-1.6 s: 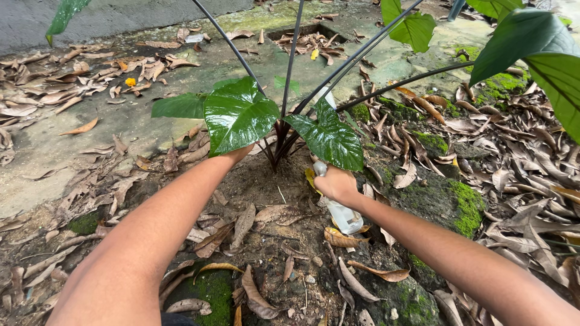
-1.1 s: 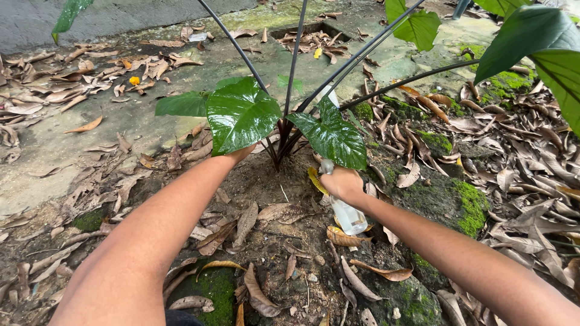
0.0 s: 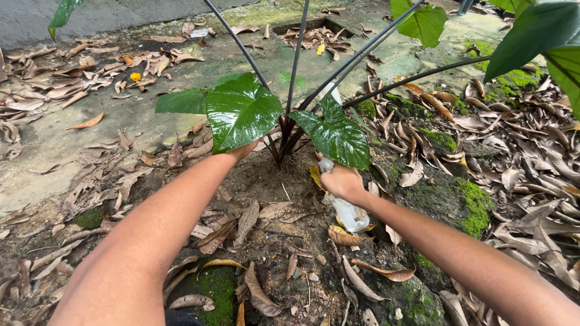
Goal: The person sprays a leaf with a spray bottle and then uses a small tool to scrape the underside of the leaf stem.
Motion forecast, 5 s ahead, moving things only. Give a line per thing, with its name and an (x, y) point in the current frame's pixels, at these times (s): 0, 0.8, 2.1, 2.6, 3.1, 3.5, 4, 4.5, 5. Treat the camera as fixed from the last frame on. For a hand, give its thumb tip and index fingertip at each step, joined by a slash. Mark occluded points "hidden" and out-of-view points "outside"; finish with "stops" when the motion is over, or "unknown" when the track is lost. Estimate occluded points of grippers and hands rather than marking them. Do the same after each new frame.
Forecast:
clear spray bottle with white nozzle: (345, 205) (346, 205) (339, 207) (332, 237) (378, 156) (475, 131) outside outside outside
left hand: (267, 123)/(262, 107) (267, 123)/(262, 109) (267, 126)/(263, 110) (290, 184)/(285, 185) (330, 175)/(329, 203) (325, 185)/(332, 226) (406, 217)/(392, 257) (502, 230)/(474, 255) (542, 228)/(511, 255)
right hand: (330, 182)/(330, 179) (331, 179)/(332, 183) (324, 184)/(328, 187) (314, 200)/(325, 202) (350, 120)/(348, 124) (438, 96)/(415, 99) outside outside outside

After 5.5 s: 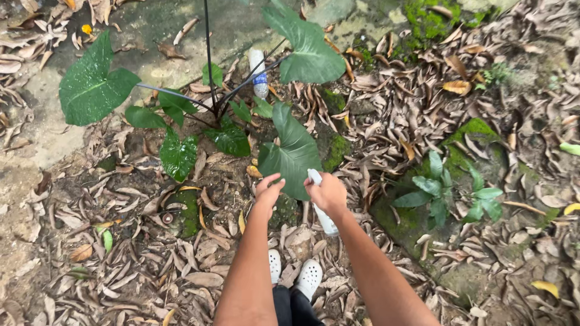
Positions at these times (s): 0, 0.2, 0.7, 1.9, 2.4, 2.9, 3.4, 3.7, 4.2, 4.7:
clear spray bottle with white nozzle: (324, 208) (321, 204) (315, 201) (311, 209) (316, 203) (311, 186) (303, 177) (303, 177) (315, 178) (328, 186)
left hand: (283, 182)/(278, 176) (284, 174)/(277, 168) (265, 172)/(249, 169) (269, 162)/(267, 162) (265, 162)/(261, 160) (264, 172)/(260, 170) (268, 171)/(263, 169) (270, 170)/(265, 169) (269, 170)/(263, 169) (265, 168)/(259, 167)
right hand: (310, 186)/(306, 185) (309, 184)/(306, 182) (302, 181)/(302, 176) (298, 185)/(294, 184) (299, 184)/(297, 181) (293, 168)/(300, 170) (284, 158)/(290, 160) (285, 161)/(289, 162) (299, 156)/(304, 158) (311, 163)/(308, 169)

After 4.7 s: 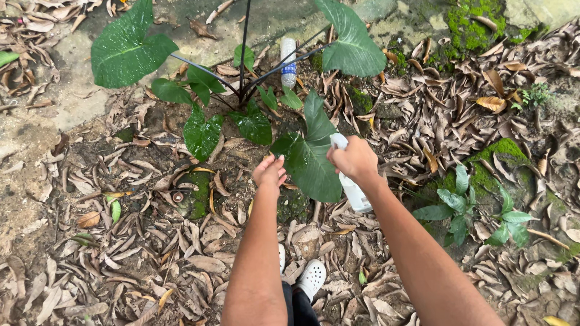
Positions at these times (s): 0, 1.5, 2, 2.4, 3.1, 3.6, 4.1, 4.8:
clear spray bottle with white nozzle: (352, 183) (369, 221) (379, 222) (388, 228) (391, 229) (381, 225) (388, 230) (389, 233)
left hand: (283, 158)/(276, 156) (297, 167)/(292, 172) (292, 169)/(287, 169) stops
right hand: (337, 156)/(333, 162) (352, 203)/(351, 202) (356, 200)/(362, 201) (362, 207)/(370, 210) (369, 209)/(372, 208) (360, 206)/(364, 204) (364, 207)/(373, 199) (377, 207)/(383, 210)

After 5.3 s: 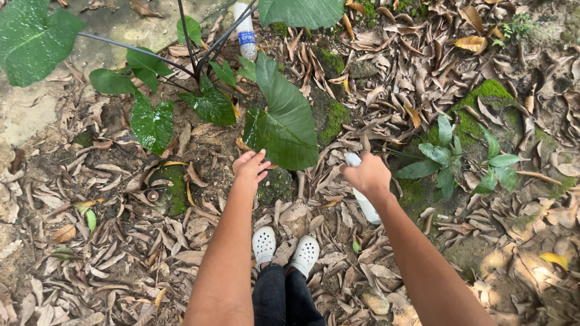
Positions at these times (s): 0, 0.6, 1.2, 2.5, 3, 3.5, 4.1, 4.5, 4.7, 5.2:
clear spray bottle with white nozzle: (364, 195) (346, 180) (334, 168) (284, 157) (280, 166) (295, 160) (294, 154) (297, 157) (302, 157) (308, 162)
left hand: (264, 152)/(261, 153) (263, 151)/(261, 152) (264, 147)/(264, 155) (298, 136)/(296, 123) (296, 145)/(287, 136) (311, 141)/(295, 146) (308, 140)/(290, 144) (312, 146)/(293, 143) (316, 150)/(297, 149) (325, 158)/(302, 155)
right hand: (345, 168)/(360, 168) (330, 149)/(342, 153) (321, 136)/(328, 145) (285, 141)/(308, 113) (308, 145)/(304, 148) (312, 156)/(294, 155) (307, 149)/(291, 149) (311, 154)/(293, 155) (316, 155)/(297, 155) (320, 160)/(300, 164)

